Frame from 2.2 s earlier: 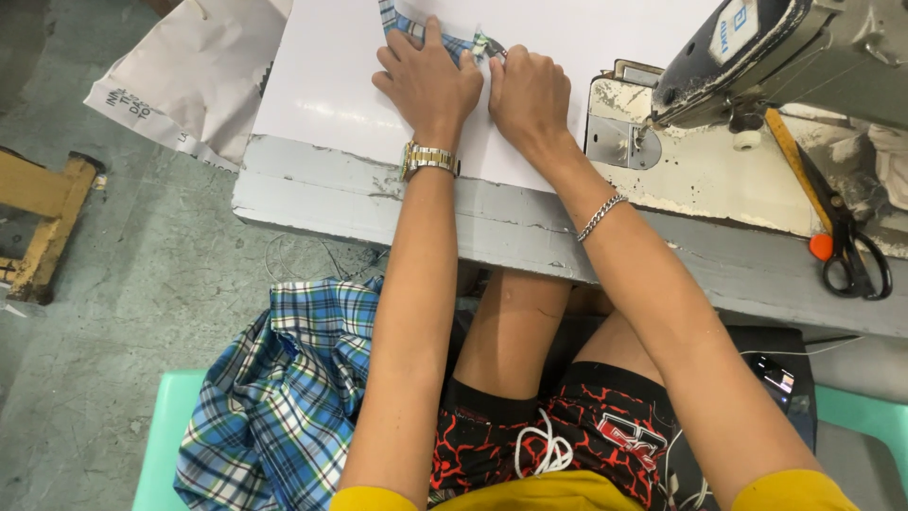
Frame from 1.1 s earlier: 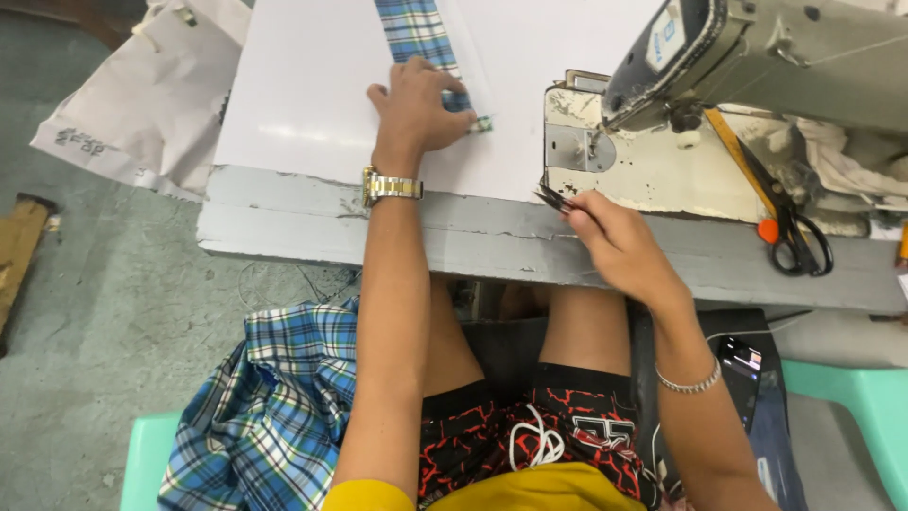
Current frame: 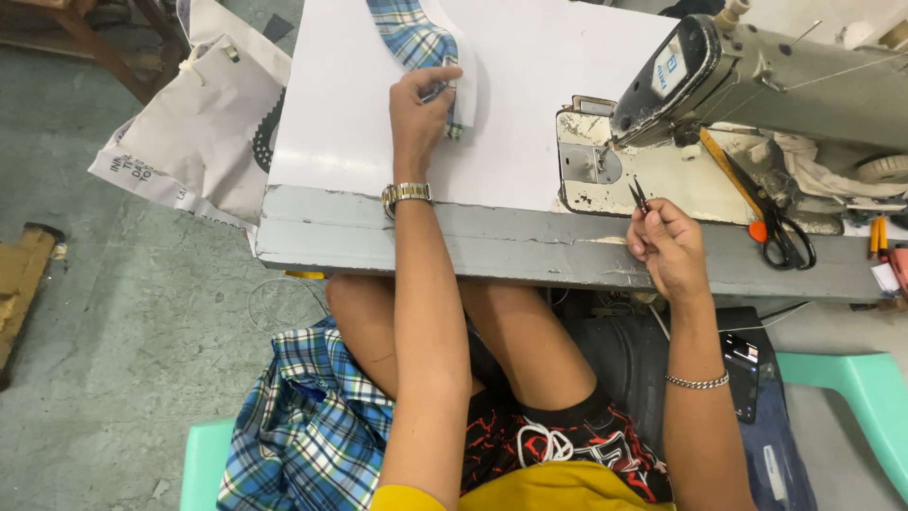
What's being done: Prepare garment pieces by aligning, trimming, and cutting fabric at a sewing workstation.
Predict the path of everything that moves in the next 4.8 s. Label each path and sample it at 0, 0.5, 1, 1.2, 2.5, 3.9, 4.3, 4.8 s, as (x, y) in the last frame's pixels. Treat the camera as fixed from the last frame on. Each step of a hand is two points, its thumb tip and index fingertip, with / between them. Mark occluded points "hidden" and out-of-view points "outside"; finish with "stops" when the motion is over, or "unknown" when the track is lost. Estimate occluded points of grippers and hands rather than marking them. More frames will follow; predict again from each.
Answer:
blue plaid fabric strip with white edge: (421, 40) (385, 48) (480, 133) (498, 150) (507, 168) (511, 166) (502, 161) (529, 167)
red thread snips: (641, 200) (631, 214) (620, 231) (595, 231) (568, 244) (575, 227) (590, 234) (581, 233)
left hand: (446, 94)/(457, 71) (394, 138)/(397, 85) (531, 232)/(533, 196) (535, 238)/(537, 189) (532, 246)/(529, 191) (530, 256)/(536, 195) (536, 236)/(532, 226) (551, 237)/(553, 230)
right hand: (647, 214)/(637, 219) (639, 223)/(627, 229) (605, 233)/(603, 240) (578, 238)/(584, 238) (551, 252)/(558, 244) (565, 238)/(562, 237) (544, 253)/(573, 208) (560, 228)/(557, 242)

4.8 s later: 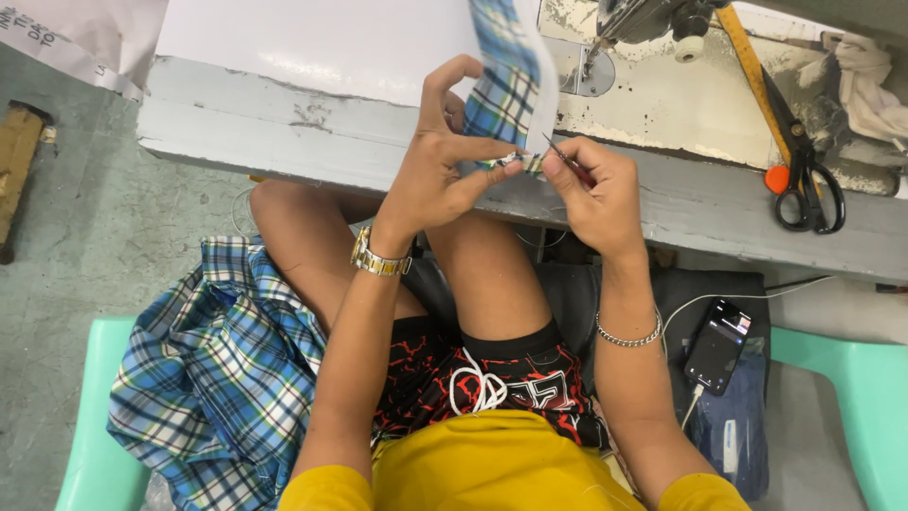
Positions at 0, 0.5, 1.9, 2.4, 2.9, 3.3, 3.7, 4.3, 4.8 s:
blue plaid fabric strip with white edge: (511, 64) (481, 55) (478, 44) stops
red thread snips: (570, 162) (598, 147) (559, 177) (560, 178) (560, 178) (553, 181) (557, 182) (567, 170) (597, 174)
left hand: (523, 159)/(528, 151) (509, 147)/(508, 154) (496, 140)/(487, 174) (496, 139)/(466, 182) (491, 135)/(482, 166) (499, 141)/(477, 181) (498, 138)/(468, 182) (506, 139)/(517, 146) (506, 148)/(510, 161)
right hand: (545, 152)/(541, 170) (576, 156)/(562, 152) (536, 179)/(544, 184) (534, 177)/(544, 186) (534, 178)/(543, 186) (528, 178)/(538, 187) (533, 176)/(541, 187) (524, 174)/(540, 150) (553, 163)/(555, 156)

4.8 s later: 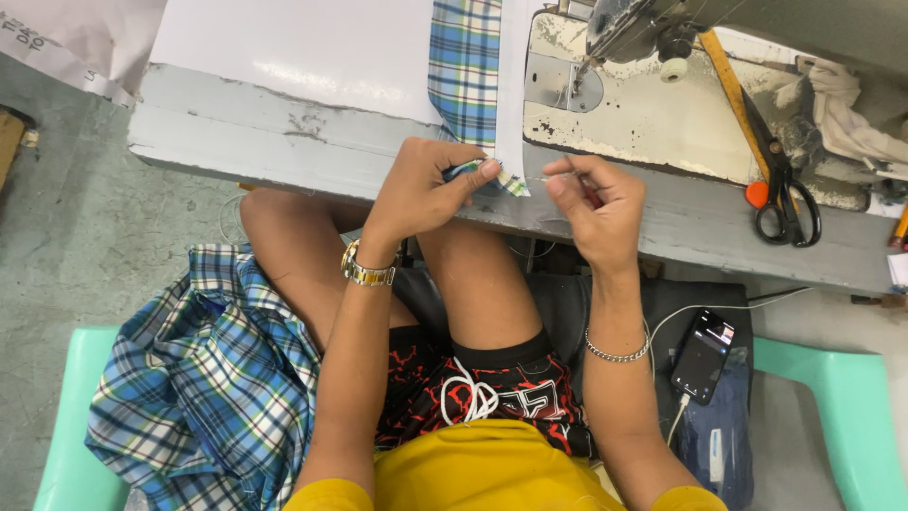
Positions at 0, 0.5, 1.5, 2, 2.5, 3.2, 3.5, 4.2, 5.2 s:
blue plaid fabric strip with white edge: (471, 68) (465, 72) (307, 17) (310, 114) (315, 218) (349, 236) (362, 249) (426, 275) (302, 155)
red thread snips: (587, 192) (581, 190) (798, 282) (734, 229) stops
left hand: (500, 166)/(503, 178) (491, 155)/(486, 182) (27, 64)/(18, 47) unknown
right hand: (544, 180)/(546, 173) (556, 175)/(555, 185) (773, 273)/(787, 257) (855, 311)/(845, 309) (869, 291)/(870, 271) (758, 301)/(749, 307) (554, 253)/(539, 236) (592, 271)/(588, 255) (520, 197)/(516, 190)

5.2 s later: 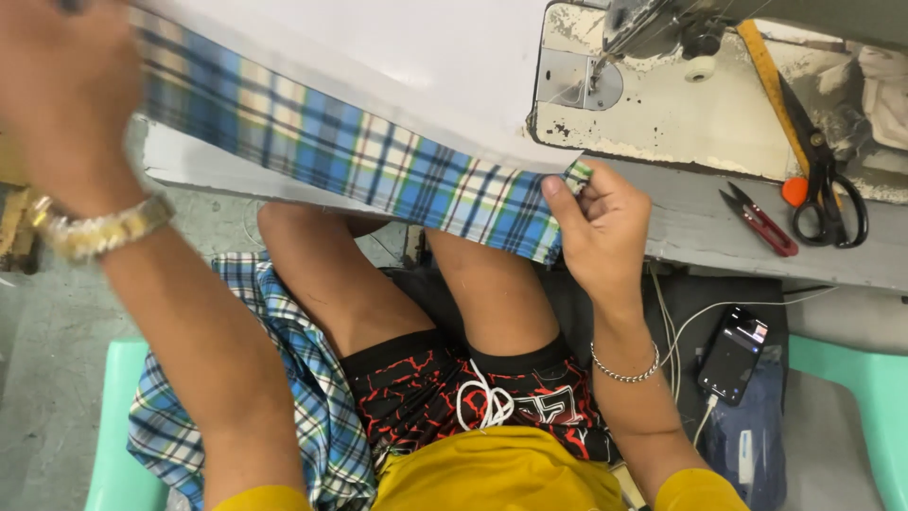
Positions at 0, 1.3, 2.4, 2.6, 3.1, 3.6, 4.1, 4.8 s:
blue plaid fabric strip with white edge: (326, 142) (351, 166) (353, 157) (354, 154) (350, 157) (351, 157) (349, 158) (348, 165)
large black scissors: (820, 173) (850, 181) (609, 304) (599, 292) (589, 285) (586, 284) (585, 288) (598, 303)
left hand: outside/(79, 33) (542, 175)/(556, 140) (565, 170)/(546, 113) (565, 169)/(546, 114) (566, 168)/(547, 116) (572, 176)/(547, 115) (570, 178)/(546, 115) (573, 202)/(558, 138)
right hand: (550, 177)/(545, 170) (844, 215)/(876, 196) (645, 354)/(609, 303) (625, 332)/(597, 289) (595, 317)/(589, 278) (588, 320)/(590, 278) (581, 324)/(588, 281) (612, 348)/(603, 301)

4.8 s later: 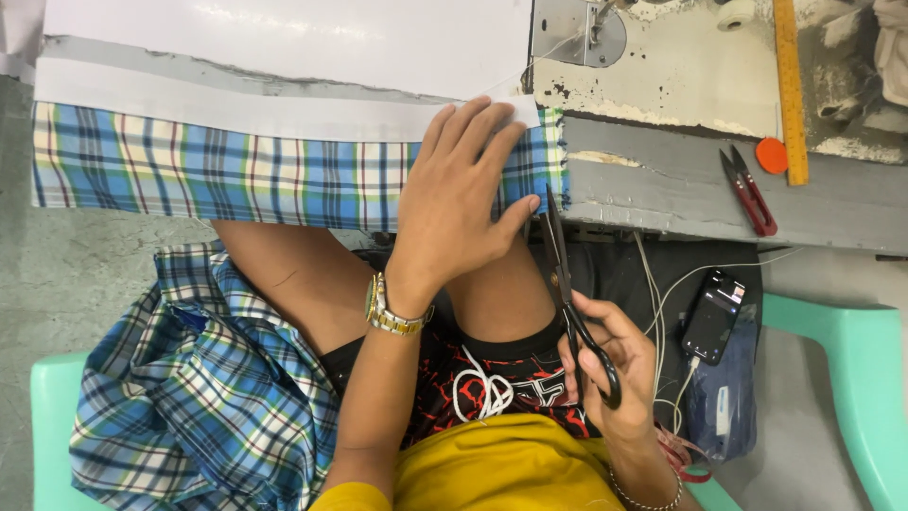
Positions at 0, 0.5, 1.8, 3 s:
blue plaid fabric strip with white edge: (277, 163) (281, 162) (290, 153) (285, 140)
large black scissors: (569, 302) (568, 292) (561, 275) (558, 265)
left hand: (540, 197)/(522, 125) (540, 195)/(522, 129) (535, 181)/(519, 124) (530, 179)/(517, 123)
right hand: (584, 354)/(573, 299) (591, 348)/(573, 291) (558, 309)/(561, 268) (566, 297)/(559, 258)

